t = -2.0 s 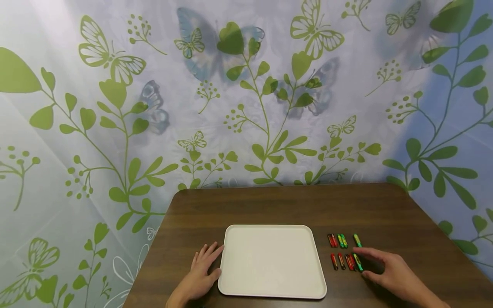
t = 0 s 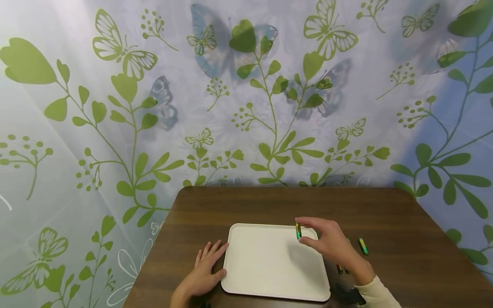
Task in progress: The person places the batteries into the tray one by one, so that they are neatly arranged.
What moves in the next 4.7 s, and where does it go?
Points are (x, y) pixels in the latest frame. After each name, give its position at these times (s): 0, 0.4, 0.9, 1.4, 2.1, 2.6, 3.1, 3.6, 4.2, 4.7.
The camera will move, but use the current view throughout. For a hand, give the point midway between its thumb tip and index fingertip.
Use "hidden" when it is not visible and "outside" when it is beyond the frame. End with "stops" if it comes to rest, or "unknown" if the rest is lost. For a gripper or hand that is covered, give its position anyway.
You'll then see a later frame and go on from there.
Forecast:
green and yellow battery: (298, 231) (278, 233) (253, 244) (238, 249) (230, 251) stops
right hand: (301, 232) (280, 234) (255, 245) (239, 249) (230, 251) (234, 249) (253, 247) (283, 244) (312, 252) (334, 260)

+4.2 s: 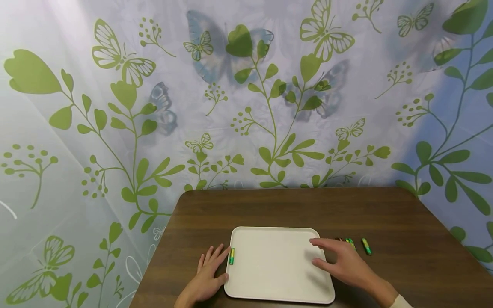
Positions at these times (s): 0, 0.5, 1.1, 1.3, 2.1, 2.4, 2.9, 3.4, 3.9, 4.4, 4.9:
red and black battery: (361, 266) (361, 266) (361, 266) (361, 266) (361, 266) (360, 263) (333, 250) (303, 242) (284, 241) (262, 244) (246, 250)
right hand: (315, 254) (338, 261) (359, 265) (361, 266) (363, 267) (363, 265) (335, 252) (306, 245) (286, 243) (263, 246) (247, 252)

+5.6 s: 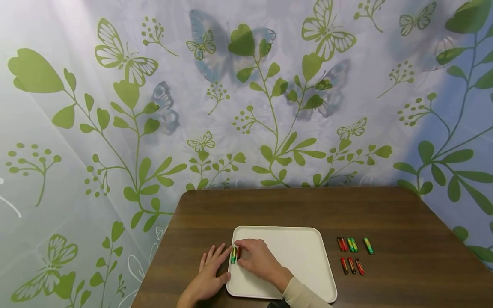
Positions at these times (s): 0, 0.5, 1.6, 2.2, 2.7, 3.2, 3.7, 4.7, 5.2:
red and black battery: (360, 266) (360, 266) (360, 266) (360, 266) (360, 266) (360, 266) (359, 266) (335, 251) (312, 244)
right hand: (240, 253) (238, 254) (275, 253) (318, 259) (349, 261) (361, 265) (360, 267) (337, 253) (314, 248)

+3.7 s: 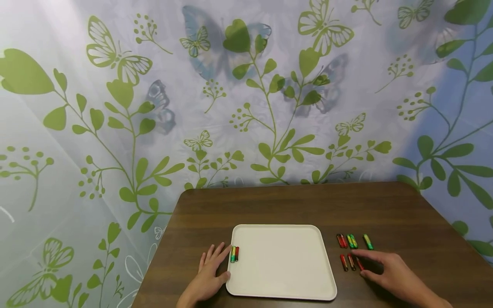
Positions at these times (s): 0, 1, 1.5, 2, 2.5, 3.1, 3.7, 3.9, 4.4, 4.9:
red and black battery: (359, 264) (335, 249) (312, 242) (284, 240) (260, 244) (243, 253) stops
right hand: (359, 265) (336, 251) (314, 247) (286, 243) (261, 246) (243, 254) (238, 255) (238, 255) (245, 256) (263, 258)

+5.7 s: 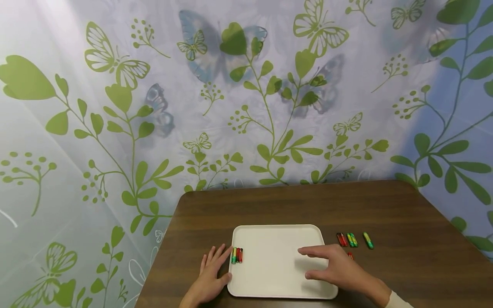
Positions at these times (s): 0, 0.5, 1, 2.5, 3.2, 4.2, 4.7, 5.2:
orange-red and black battery: (350, 256) (350, 256) (350, 256) (323, 245) (284, 242) (253, 250) (247, 254) (244, 254)
right hand: (307, 265) (336, 264) (353, 262) (325, 249) (285, 245) (254, 252) (246, 256) (242, 257)

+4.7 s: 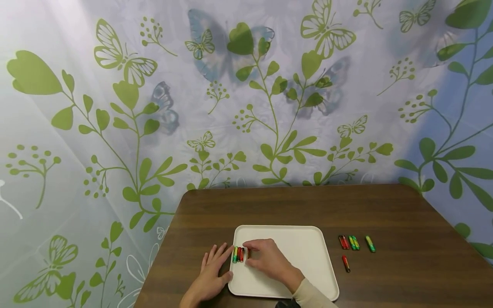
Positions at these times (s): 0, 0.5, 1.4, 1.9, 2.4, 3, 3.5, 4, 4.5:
red and black battery: (346, 264) (346, 264) (346, 264) (346, 264) (346, 264) (346, 264) (346, 264) (330, 252) (301, 246)
right hand: (248, 255) (244, 256) (265, 259) (292, 266) (326, 267) (347, 266) (346, 266) (332, 256) (303, 249)

